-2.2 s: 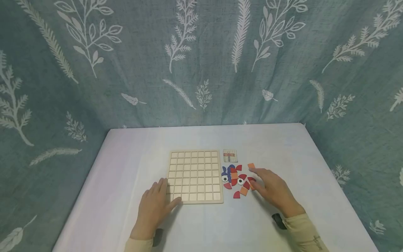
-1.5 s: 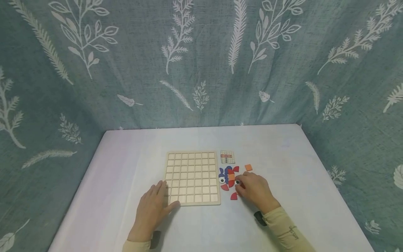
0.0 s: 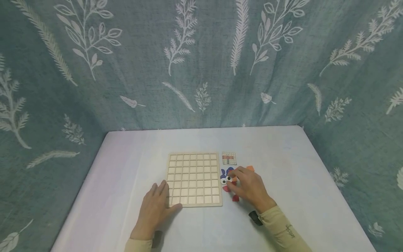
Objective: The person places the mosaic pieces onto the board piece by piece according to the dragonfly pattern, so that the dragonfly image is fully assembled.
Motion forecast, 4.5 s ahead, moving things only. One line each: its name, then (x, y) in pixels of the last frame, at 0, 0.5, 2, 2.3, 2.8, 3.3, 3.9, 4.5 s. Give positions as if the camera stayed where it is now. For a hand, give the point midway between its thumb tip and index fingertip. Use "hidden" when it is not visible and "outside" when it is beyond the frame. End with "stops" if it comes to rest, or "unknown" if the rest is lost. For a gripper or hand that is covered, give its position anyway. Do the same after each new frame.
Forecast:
white eye tile: (229, 178) (219, 173) (189, 166) (187, 162) stops
right hand: (224, 180) (212, 174) (182, 166) (181, 163) (178, 162) (179, 163) (179, 161) (184, 162)

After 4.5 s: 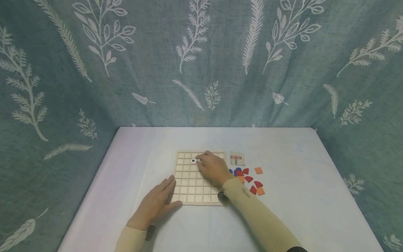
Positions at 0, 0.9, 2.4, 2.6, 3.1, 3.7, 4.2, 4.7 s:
white eye tile: (231, 181) (231, 181) (231, 181) (231, 181) (232, 180) (231, 178) (229, 176) (224, 173)
right hand: (192, 161) (227, 166) (224, 180) (224, 180) (224, 179) (223, 178) (222, 175) (218, 171)

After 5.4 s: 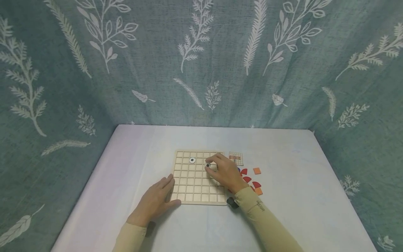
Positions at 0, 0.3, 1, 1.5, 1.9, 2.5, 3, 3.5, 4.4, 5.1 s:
white eye tile: (208, 165) (203, 163) (201, 162) stops
right hand: (201, 165) (196, 163) (194, 161) (192, 159) (192, 160) (192, 160) (195, 160) (212, 161) (238, 170) (238, 172)

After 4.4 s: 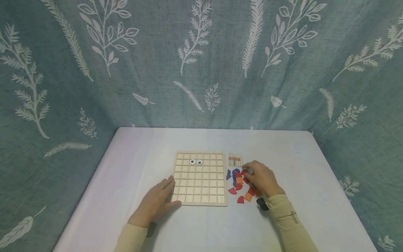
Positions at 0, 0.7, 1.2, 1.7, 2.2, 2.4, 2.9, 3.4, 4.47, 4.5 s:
red quarter-circle tile: (244, 172) (243, 172) (242, 168) (229, 161) (216, 163) (211, 165) (201, 167) (195, 168) (191, 170) (191, 170)
right hand: (237, 172) (237, 173) (236, 168) (224, 163) (211, 164) (206, 165) (196, 167) (188, 167) (185, 170) (185, 170)

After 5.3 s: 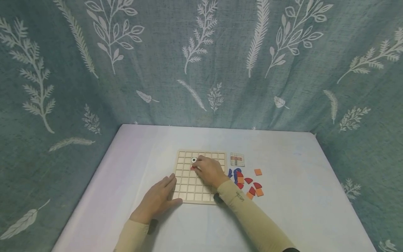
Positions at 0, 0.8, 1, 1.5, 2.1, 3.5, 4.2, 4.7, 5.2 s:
red quarter-circle tile: (240, 175) (240, 175) (240, 175) (239, 175) (245, 173) (247, 170) (247, 169) (239, 168) (224, 164)
right hand: (188, 168) (218, 166) (225, 167) (233, 173) (238, 175) (238, 173) (237, 170) (231, 167) (217, 164)

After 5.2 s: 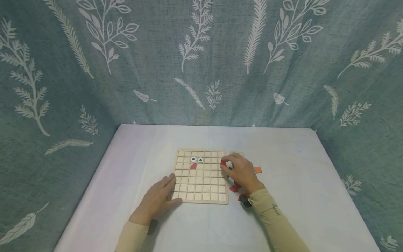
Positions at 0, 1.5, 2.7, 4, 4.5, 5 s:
red quarter-circle tile: (224, 163) (199, 166) stops
right hand: (216, 163) (192, 164) (193, 168) (241, 172) (242, 179) (241, 178)

